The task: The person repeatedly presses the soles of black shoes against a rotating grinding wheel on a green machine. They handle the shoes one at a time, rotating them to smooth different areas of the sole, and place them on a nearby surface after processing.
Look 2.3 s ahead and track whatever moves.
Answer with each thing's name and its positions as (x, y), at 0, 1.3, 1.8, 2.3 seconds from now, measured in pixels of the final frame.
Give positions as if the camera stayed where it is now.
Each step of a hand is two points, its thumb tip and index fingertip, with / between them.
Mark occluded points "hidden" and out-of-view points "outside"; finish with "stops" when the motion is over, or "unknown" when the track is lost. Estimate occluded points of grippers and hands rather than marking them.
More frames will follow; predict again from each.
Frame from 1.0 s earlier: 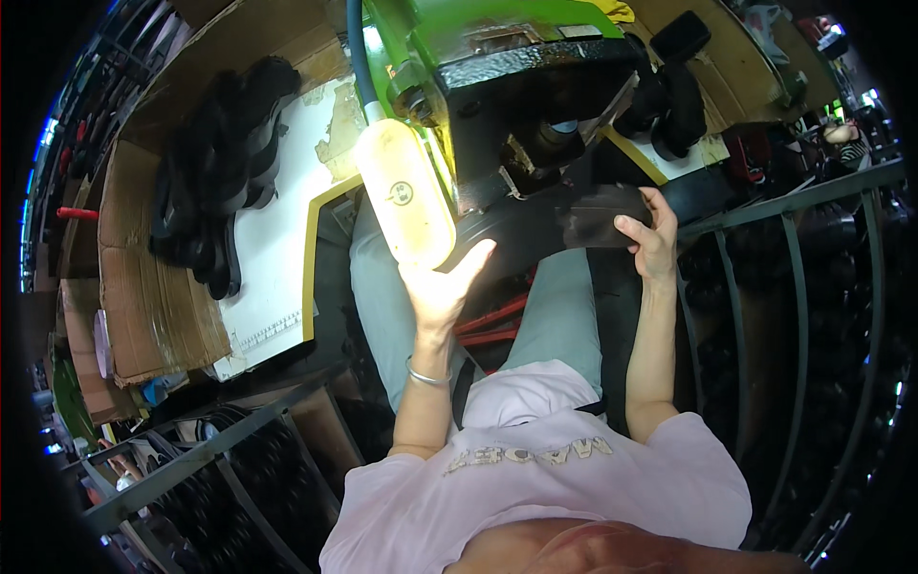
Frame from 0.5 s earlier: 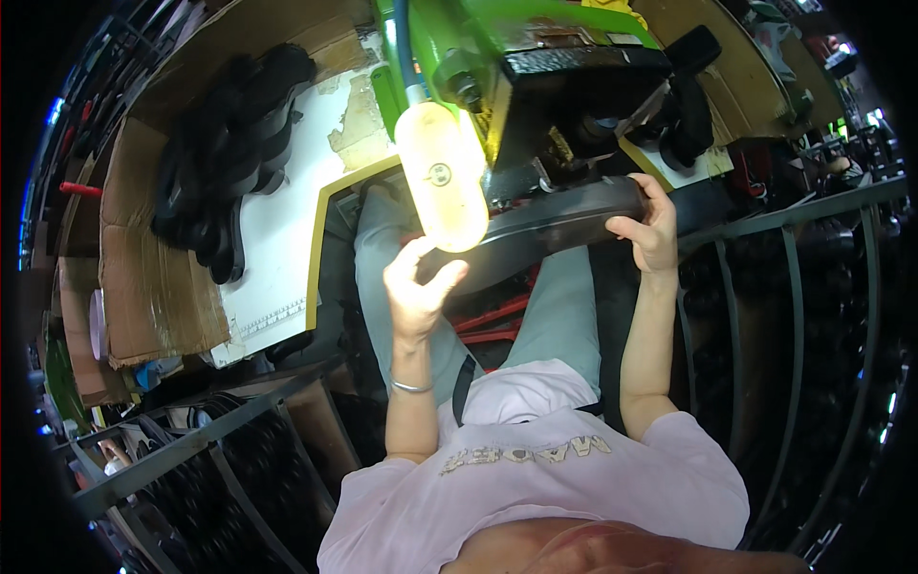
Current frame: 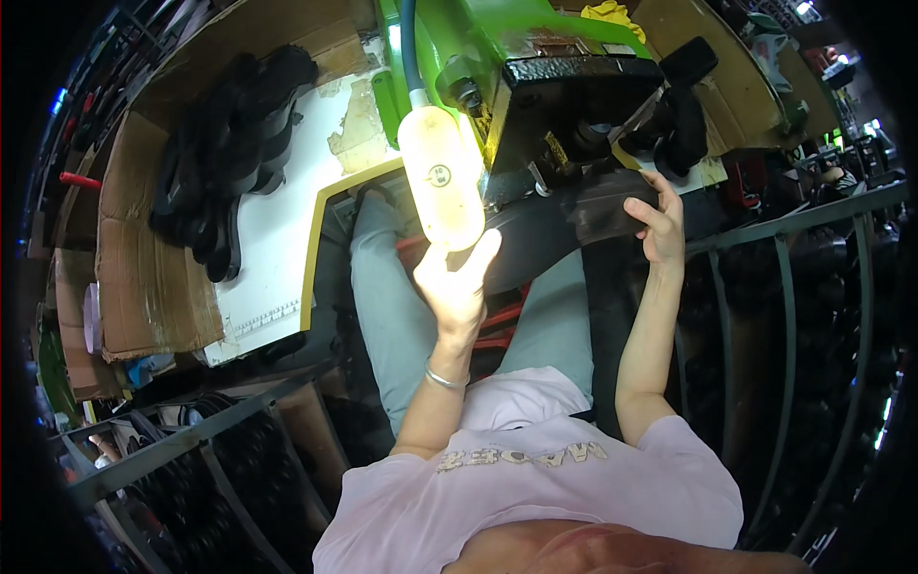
black shoe sole: (556, 224) (512, 230) (516, 225) (510, 244)
left hand: (488, 238)/(476, 240) (468, 272)/(443, 258) (484, 248)/(451, 240) (451, 279)/(450, 252)
right hand: (628, 204)/(632, 174) (557, 236)/(574, 185) (557, 224)/(573, 176) (549, 253)/(572, 201)

